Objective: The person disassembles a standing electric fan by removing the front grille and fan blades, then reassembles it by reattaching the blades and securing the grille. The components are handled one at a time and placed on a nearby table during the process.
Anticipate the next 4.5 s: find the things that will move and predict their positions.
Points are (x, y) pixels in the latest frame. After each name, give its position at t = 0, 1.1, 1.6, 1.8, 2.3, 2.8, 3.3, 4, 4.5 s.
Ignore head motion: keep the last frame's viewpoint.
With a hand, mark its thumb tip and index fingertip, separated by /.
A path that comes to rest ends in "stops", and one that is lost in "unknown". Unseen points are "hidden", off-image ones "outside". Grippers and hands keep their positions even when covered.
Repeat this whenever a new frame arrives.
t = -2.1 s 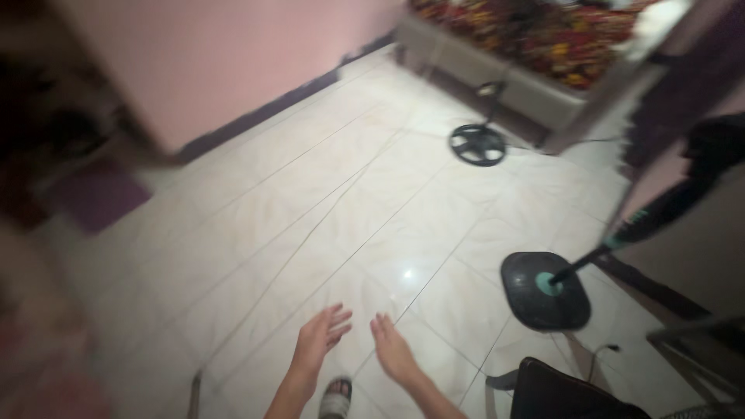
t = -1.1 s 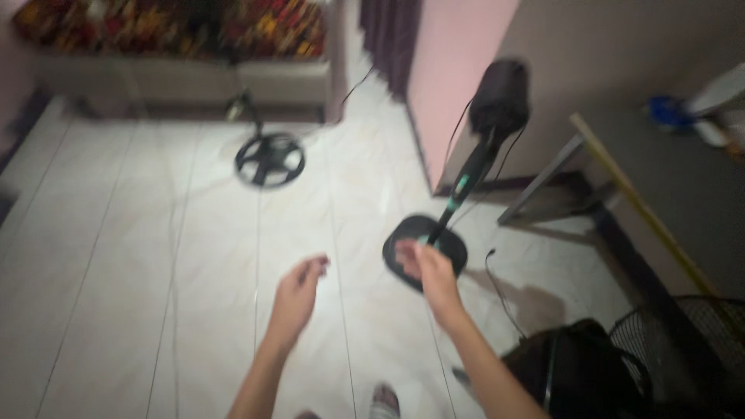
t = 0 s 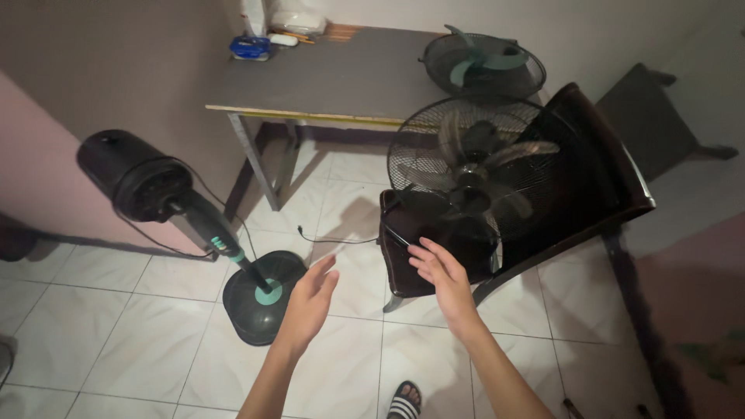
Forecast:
black desk fan with wire grille: (471, 170) (471, 170) (471, 170) (471, 170) (471, 170) (471, 170) (460, 165) stops
left hand: (334, 274)/(333, 257) (437, 165)/(442, 165) (408, 175)/(414, 174) (407, 182)/(412, 179) (407, 175)/(412, 171) (422, 168)/(427, 163) (429, 187)/(432, 144) (438, 177)/(438, 143) (449, 189)/(446, 150)
right hand: (431, 254)/(421, 241) (509, 190)/(502, 185) (472, 201)/(478, 197) (468, 203)/(474, 199) (468, 214)/(472, 208) (473, 210)/(475, 202) (475, 203)/(477, 198) (484, 209)/(494, 205) (479, 203)/(498, 197)

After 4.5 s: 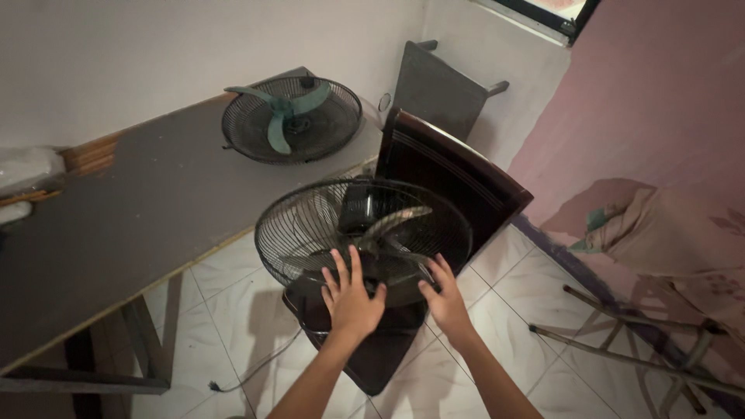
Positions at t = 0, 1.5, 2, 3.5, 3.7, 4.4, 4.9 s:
left hand: (384, 286)/(351, 245) (323, 256)/(324, 239) (353, 194)/(351, 173) (381, 189)/(367, 169) (382, 189)/(366, 168) stops
right hand: (421, 281)/(428, 258) (419, 259)/(417, 246) (405, 191)/(403, 176) (457, 212)/(455, 228) (459, 212)/(459, 230) (463, 213)/(460, 232) (463, 220)/(463, 241)

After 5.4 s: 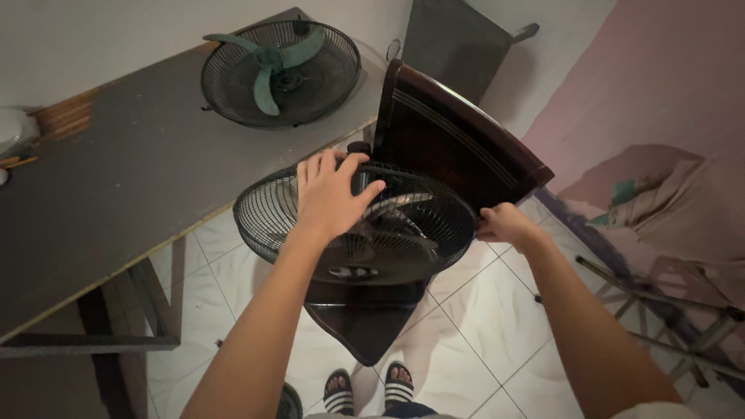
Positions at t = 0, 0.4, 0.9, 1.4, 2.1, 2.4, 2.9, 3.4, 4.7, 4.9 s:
black desk fan with wire grille: (357, 223) (356, 226) (338, 225) (327, 220) (343, 219) (339, 226) (355, 220) (353, 220) (351, 226) (350, 226)
left hand: (380, 188)/(364, 162) (384, 187)/(367, 160) (281, 195)/(269, 175) (236, 209)/(245, 212) (252, 210)/(258, 219) (244, 206)/(242, 216) (245, 246)/(267, 247) (264, 258)/(287, 254) (296, 268)/(298, 262) (298, 270)/(302, 264)
right hand: (483, 212)/(477, 228) (475, 183)/(476, 183) (306, 187)/(298, 168) (261, 186)/(263, 173) (263, 184)/(268, 180) (263, 189)/(268, 184) (274, 195)/(274, 189) (271, 193)/(275, 187) (309, 167)/(312, 169) (311, 165)/(313, 168)

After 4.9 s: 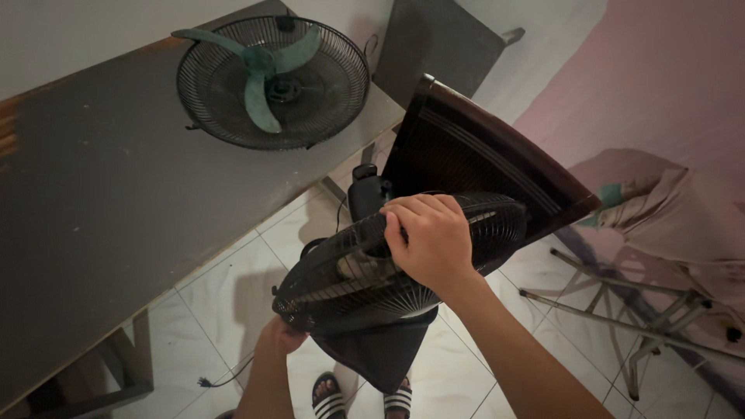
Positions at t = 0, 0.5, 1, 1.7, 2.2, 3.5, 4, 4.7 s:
left hand: (308, 301)/(312, 294) (301, 301)/(310, 295) (296, 301)/(309, 290) (294, 304)/(310, 300) (294, 304)/(302, 298) (298, 312)/(301, 316) (297, 321)/(304, 319) (278, 285)/(288, 270)
right hand: (389, 213)/(386, 214) (396, 213)/(391, 217) (397, 215)/(390, 216) (401, 213)/(393, 216) (392, 222)/(385, 221) (404, 217)/(395, 218) (371, 214)/(380, 218) (255, 281)/(256, 264)

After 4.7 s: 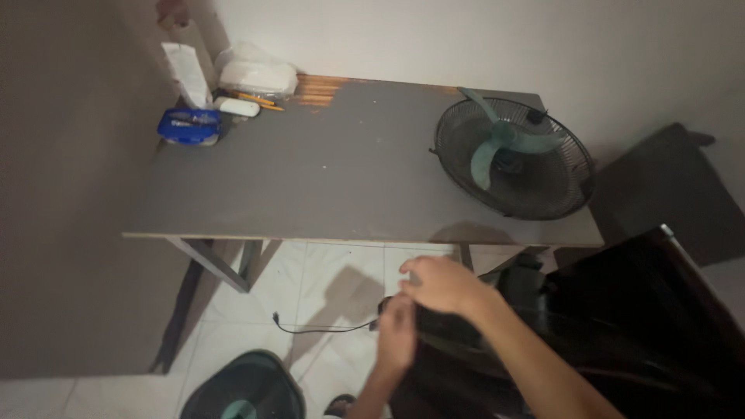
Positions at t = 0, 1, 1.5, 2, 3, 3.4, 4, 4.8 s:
black desk fan with wire grille: (518, 349) (517, 357) (522, 364) (521, 362) (476, 330) (469, 293) (476, 328) (529, 353)
left hand: (401, 303)/(411, 299) (401, 362)/(398, 342) (408, 357)/(407, 340) (402, 343)/(402, 345) (375, 338)/(378, 326) (429, 319)/(423, 305) (418, 373)/(420, 329) (508, 347)/(517, 326)
right hand: (400, 288)/(404, 277) (418, 346)/(434, 340) (421, 349)/(438, 343) (423, 351)/(436, 342) (378, 291)/(380, 287) (389, 335)/(380, 331) (379, 359)/(383, 355) (361, 369)/(361, 364)

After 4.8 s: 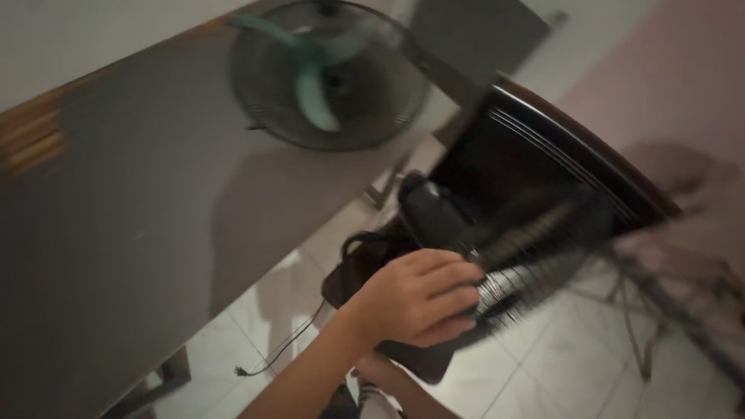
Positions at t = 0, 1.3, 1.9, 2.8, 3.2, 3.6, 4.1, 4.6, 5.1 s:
black desk fan with wire grille: (471, 268) (511, 333) (476, 298) (474, 303) (476, 306) (471, 305) (477, 306) (497, 314) (514, 313)
left hand: (473, 324)/(473, 298) outside/(520, 406) (449, 407)/(483, 395) (463, 409)/(496, 392) (462, 407)/(497, 388) (464, 405)/(495, 387) (461, 405)/(494, 386) (461, 413)/(493, 390) (540, 386)/(568, 384)
right hand: (334, 373)/(331, 364) (369, 400)/(364, 383) (394, 371)/(386, 355) (401, 367)/(401, 338) (414, 377)/(419, 347) (395, 360)/(406, 357) (385, 339)/(405, 352) (373, 382)/(353, 367) (587, 393)/(593, 383)

